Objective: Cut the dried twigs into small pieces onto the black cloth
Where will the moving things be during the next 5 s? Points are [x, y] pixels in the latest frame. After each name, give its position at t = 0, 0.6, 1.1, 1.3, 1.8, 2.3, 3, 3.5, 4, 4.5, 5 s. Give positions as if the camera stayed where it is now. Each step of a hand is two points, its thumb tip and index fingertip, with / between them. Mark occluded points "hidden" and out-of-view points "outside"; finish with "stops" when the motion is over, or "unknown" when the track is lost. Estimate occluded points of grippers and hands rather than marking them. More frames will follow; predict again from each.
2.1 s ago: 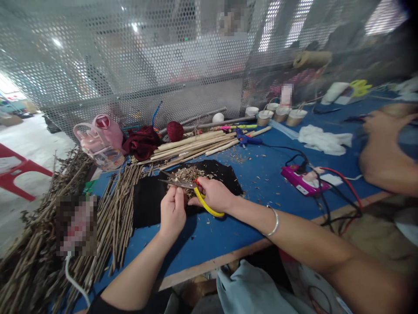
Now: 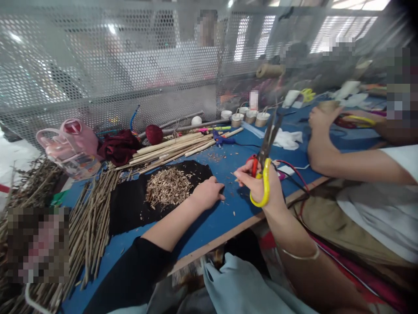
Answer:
scissors with yellow and red handles: [263, 162] [254, 187] [244, 186] [218, 175] [176, 171] [186, 174] [176, 185] stops
short twig piece: hidden hidden hidden [201, 185] [168, 184] [172, 190] [155, 185] [153, 191] stops
left hand: [224, 197]/[224, 191] [196, 184]/[198, 183] [211, 189]/[213, 186] [197, 186]/[202, 185] [176, 187]/[177, 189] [174, 191]/[179, 197] [156, 183]/[161, 188] [159, 187]/[166, 190] [159, 189]/[167, 192] [160, 190]/[162, 200] [158, 189]/[161, 202]
right hand: [236, 172]/[246, 170] [232, 193]/[242, 190] [225, 193]/[234, 191] [205, 185]/[208, 181] [172, 184]/[171, 179] [174, 186]/[179, 182] [170, 206]/[175, 185] [167, 216]/[173, 188] [166, 212]/[177, 191] [169, 202]/[179, 190] [168, 205]/[178, 188]

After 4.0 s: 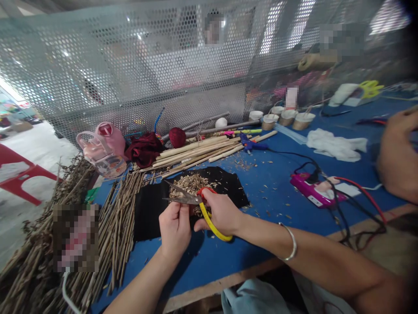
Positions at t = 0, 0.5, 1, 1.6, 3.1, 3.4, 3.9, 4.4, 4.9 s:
scissors with yellow and red handles: [201, 202] [202, 199] [199, 199] [199, 199] [201, 201] [201, 198] [209, 189] [212, 188] [200, 202]
short twig piece: [181, 202] [181, 199] [180, 200] [175, 194] [181, 196] [182, 197] [198, 203] [200, 203] [180, 193]
left hand: [186, 202]/[193, 205] [186, 203]/[188, 214] [184, 201]/[187, 216] [181, 196]/[184, 207] [186, 198]/[186, 212] [183, 194]/[185, 209] [200, 207]/[201, 217] [201, 205]/[203, 216] [181, 196]/[186, 198]
right hand: [192, 228]/[204, 205] [194, 215]/[205, 202] [194, 219]/[203, 200] [193, 220]/[204, 203] [195, 221]/[205, 206] [195, 212]/[206, 204] [198, 202]/[203, 201] [200, 200]/[204, 197] [194, 226]/[196, 206]

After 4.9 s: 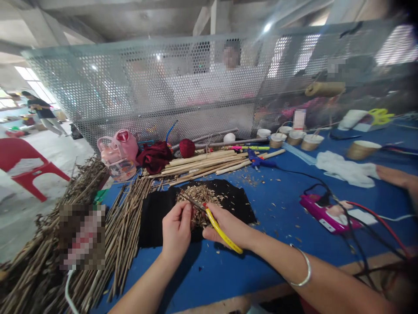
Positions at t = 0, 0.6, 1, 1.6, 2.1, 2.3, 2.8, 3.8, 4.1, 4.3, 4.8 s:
scissors with yellow and red handles: [208, 213] [207, 214] [207, 214] [226, 185] [234, 184] [230, 186] [227, 189] [225, 190] stops
thin pale dried twig: hidden hidden hidden hidden hidden hidden hidden [154, 233] [162, 238] [157, 235] [137, 257]
left hand: [190, 205]/[194, 208] [189, 209]/[194, 215] [190, 209]/[194, 214] [186, 213]/[183, 215] [133, 230]/[125, 223] [136, 230]/[137, 220] [136, 211]/[133, 205] [141, 198]/[142, 195] [167, 203]/[166, 193] [148, 220]/[136, 219] [136, 228]/[130, 225]
right hand: [200, 236]/[203, 217] [199, 240]/[208, 218] [198, 235]/[209, 222] [218, 193]/[225, 195] [226, 185]/[228, 194] [222, 190]/[226, 198] [220, 193]/[224, 200] [217, 197]/[223, 200] [217, 197]/[222, 200] [217, 196]/[222, 200] [215, 199]/[222, 203]

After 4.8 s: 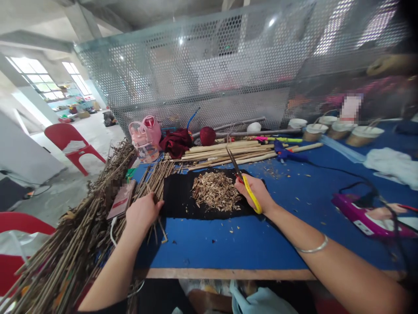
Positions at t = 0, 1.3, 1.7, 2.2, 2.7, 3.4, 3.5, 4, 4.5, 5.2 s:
thin brown dried twig: hidden hidden hidden hidden hidden hidden hidden [208, 173] [228, 198] [238, 217]
left hand: [160, 200]/[154, 198] [151, 188]/[155, 185] [157, 187]/[159, 184] [162, 183]/[161, 182] [164, 182]/[162, 180] [169, 172]/[169, 172] [166, 168]/[166, 169] [204, 170]/[205, 168] [228, 180]/[230, 178] [209, 178]/[209, 176]
right hand: [234, 184]/[240, 189] [233, 185]/[239, 190] [231, 187]/[239, 190] [231, 187]/[239, 191] [231, 189]/[238, 191] [231, 190]/[238, 191] [231, 189]/[238, 191] [231, 191]/[239, 191] [227, 188]/[235, 187] [228, 199]/[231, 192]

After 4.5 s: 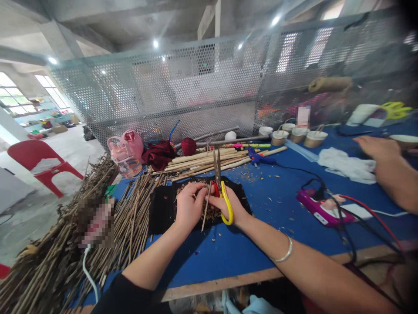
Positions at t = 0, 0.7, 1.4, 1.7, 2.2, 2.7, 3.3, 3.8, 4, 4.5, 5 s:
scissors with yellow and red handles: [219, 186] [216, 189] [222, 186] [221, 183] [220, 182] [220, 183] [221, 216] [226, 226] [221, 225] [207, 215] [222, 212]
thin brown dried twig: [206, 206] [217, 224] [215, 215] [223, 200] [224, 206] [223, 206] [221, 204] stops
left hand: [205, 188]/[207, 186] [189, 188]/[189, 186] [194, 205]/[191, 213] [193, 206]/[188, 217] [178, 204]/[178, 200] [179, 203]/[184, 202] [182, 200]/[184, 200] [181, 202]/[176, 192] [184, 208]/[179, 203] [178, 207]/[178, 201] [184, 209]/[191, 198]
right hand: [204, 197]/[213, 195] [207, 207]/[209, 200] [208, 199]/[212, 197] [219, 192]/[223, 190] [213, 187]/[224, 192] [212, 189]/[222, 194] [216, 206]/[223, 236] [217, 214]/[231, 247] [211, 214]/[229, 246] [198, 207]/[216, 234] [213, 201]/[228, 230]

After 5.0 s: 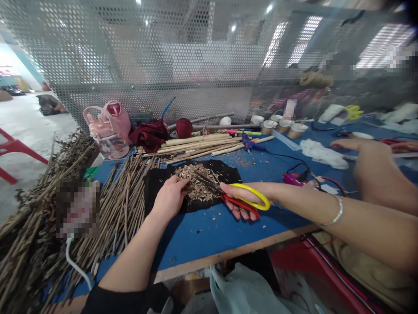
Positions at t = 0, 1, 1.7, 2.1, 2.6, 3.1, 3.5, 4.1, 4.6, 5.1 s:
scissors with yellow and red handles: [227, 193] [218, 195] [223, 196] [223, 197] [223, 194] [225, 207] [224, 211] [216, 215] [213, 209] [227, 184]
left hand: [184, 191]/[190, 181] [198, 186]/[185, 185] [197, 187]/[182, 185] [198, 190]/[183, 186] [188, 180]/[176, 183] [185, 177]/[180, 183] [179, 175]/[176, 179] [183, 176]/[180, 172] [183, 176]/[180, 173] [176, 182]/[175, 173]
right hand: [219, 182]/[232, 209] [212, 194]/[228, 212] [219, 198]/[236, 215] [219, 196]/[234, 213] [218, 191]/[232, 210] [217, 190]/[225, 222] [223, 190]/[226, 229] [219, 191]/[218, 232] [210, 195]/[215, 224] [229, 197]/[236, 194]

